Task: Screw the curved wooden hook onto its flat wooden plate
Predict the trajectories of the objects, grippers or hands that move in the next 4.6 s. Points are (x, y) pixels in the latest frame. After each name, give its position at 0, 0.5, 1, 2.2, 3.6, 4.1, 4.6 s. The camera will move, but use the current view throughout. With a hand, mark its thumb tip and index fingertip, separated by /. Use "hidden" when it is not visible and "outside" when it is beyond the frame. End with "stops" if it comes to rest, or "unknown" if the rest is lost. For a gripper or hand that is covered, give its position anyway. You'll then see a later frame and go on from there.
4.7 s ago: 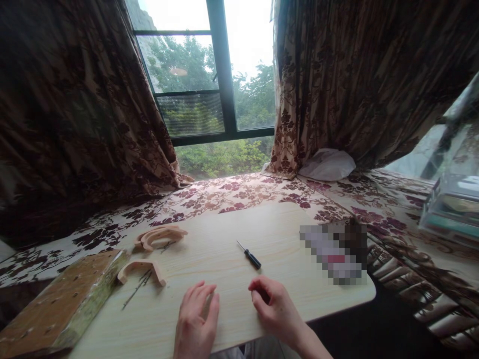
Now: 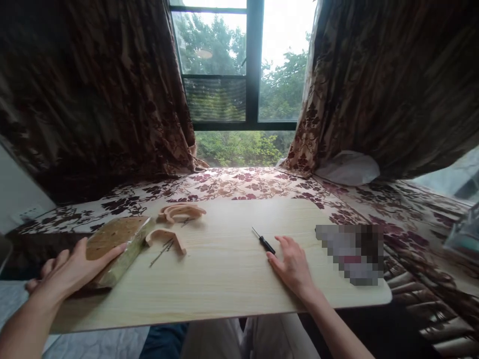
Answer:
black-handled screwdriver: (264, 242) (265, 242) (265, 243) (275, 224) (281, 238) (283, 234) (284, 229)
flat plate wrapped in green and white packaging: hidden hidden hidden (250, 252) (242, 247) (246, 250) (250, 252)
right hand: (272, 252)/(275, 238) (272, 252)/(274, 238) (269, 251)/(269, 250) (283, 231)/(277, 232) (286, 242)/(272, 244) unknown

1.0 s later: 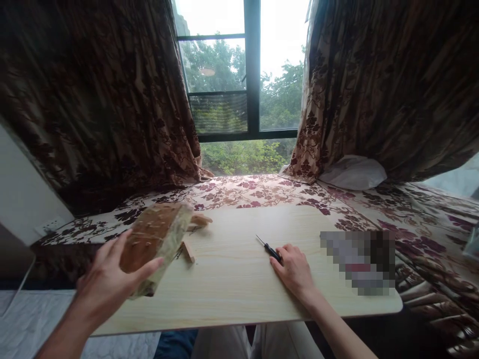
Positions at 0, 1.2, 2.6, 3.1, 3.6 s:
black-handled screwdriver: (270, 250) (279, 231) (285, 244) (286, 240) (287, 235)
flat plate wrapped in green and white packaging: hidden (255, 257) (247, 253) (251, 255) (255, 258)
right hand: (274, 258)/(274, 257) (286, 237)/(281, 239) (289, 248)/(276, 251) unknown

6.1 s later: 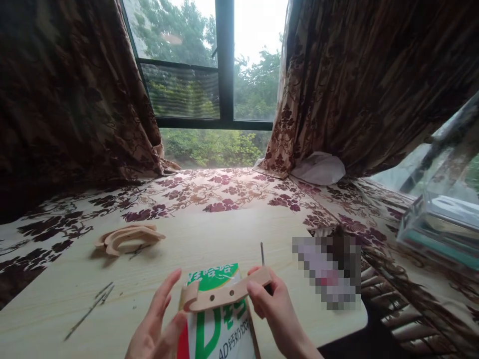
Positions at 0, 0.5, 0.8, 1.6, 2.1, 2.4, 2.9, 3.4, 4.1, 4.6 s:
black-handled screwdriver: (265, 274) (256, 255) (257, 263) (268, 253) (262, 261) (261, 258) (284, 252) (295, 243) (264, 244) (261, 254)
flat plate wrapped in green and white packaging: (219, 324) (219, 324) (219, 324) (219, 328) (227, 342) (225, 344) (214, 324) (211, 327) (230, 336) (230, 336)
curved wooden hook: (225, 295) (214, 279) (208, 287) (220, 265) (212, 262) (211, 263) (234, 258) (245, 245) (211, 268) (210, 276)
left hand: (186, 297)/(180, 274) (189, 299)/(183, 276) (184, 299)/(184, 282) (193, 303)/(185, 275) (203, 306)/(191, 279) (197, 282)/(195, 280) (176, 273)/(167, 264) (172, 298)/(164, 274) (183, 295)/(179, 263) (191, 292)/(194, 275)
right hand: (249, 282)/(249, 280) (244, 266)/(244, 265) (243, 272)/(247, 275) (251, 253)/(258, 259) (246, 256)/(251, 262) (246, 254)/(253, 261) (267, 247)/(273, 251) (278, 240)/(284, 244) (248, 247)/(252, 250) (244, 258)/(248, 261)

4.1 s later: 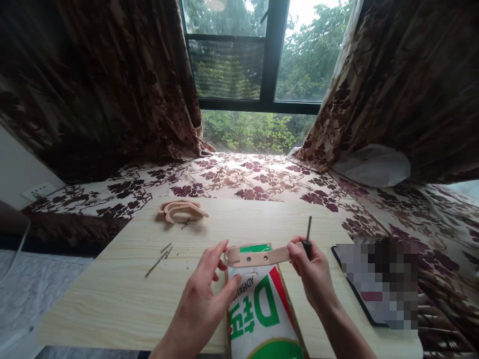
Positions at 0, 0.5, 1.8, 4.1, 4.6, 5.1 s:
left hand: (231, 272)/(227, 244) (236, 271)/(238, 256) (236, 266)/(237, 252) unknown
right hand: (290, 243)/(292, 246) (285, 253)/(287, 255) (285, 255)/(290, 256) unknown

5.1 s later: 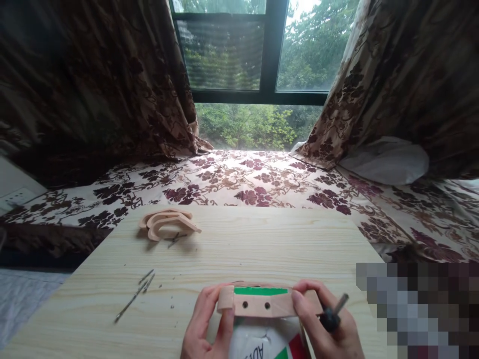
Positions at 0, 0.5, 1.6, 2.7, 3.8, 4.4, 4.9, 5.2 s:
black-handled screwdriver: hidden (313, 315) (309, 307) (311, 308) (306, 304) (350, 319) (326, 293) (327, 276)
curved wooden hook: hidden (258, 312) (260, 309) (262, 306) (283, 304) (283, 303) (287, 306) (271, 304)
thin metal screw: (122, 312) (122, 312) (224, 295) (242, 287) hidden hidden hidden hidden

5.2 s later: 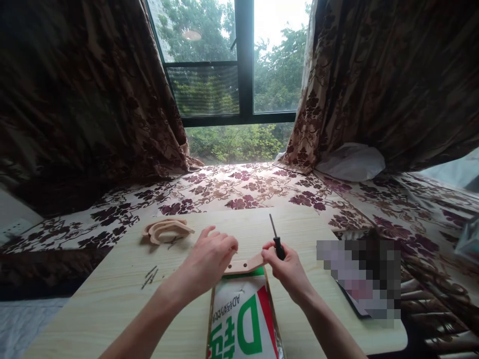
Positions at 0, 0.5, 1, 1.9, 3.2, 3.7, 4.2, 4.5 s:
black-handled screwdriver: (278, 242) (278, 236) (275, 249) (273, 248) (270, 244) (286, 265) (263, 259) (259, 255)
left hand: (235, 251)/(237, 259) (220, 245)/(224, 248) (216, 251)/(220, 257) (237, 262)/(239, 273) (242, 260)/(241, 273) (240, 262)/(241, 273) (249, 262)/(240, 272) (245, 261)/(239, 271)
right hand: (262, 250)/(263, 253) (262, 243)/(260, 246) (260, 254)/(259, 258) (260, 253)/(260, 258) (259, 252)/(259, 254) (287, 269)/(277, 264) (261, 259)/(254, 265) (258, 257)/(255, 265)

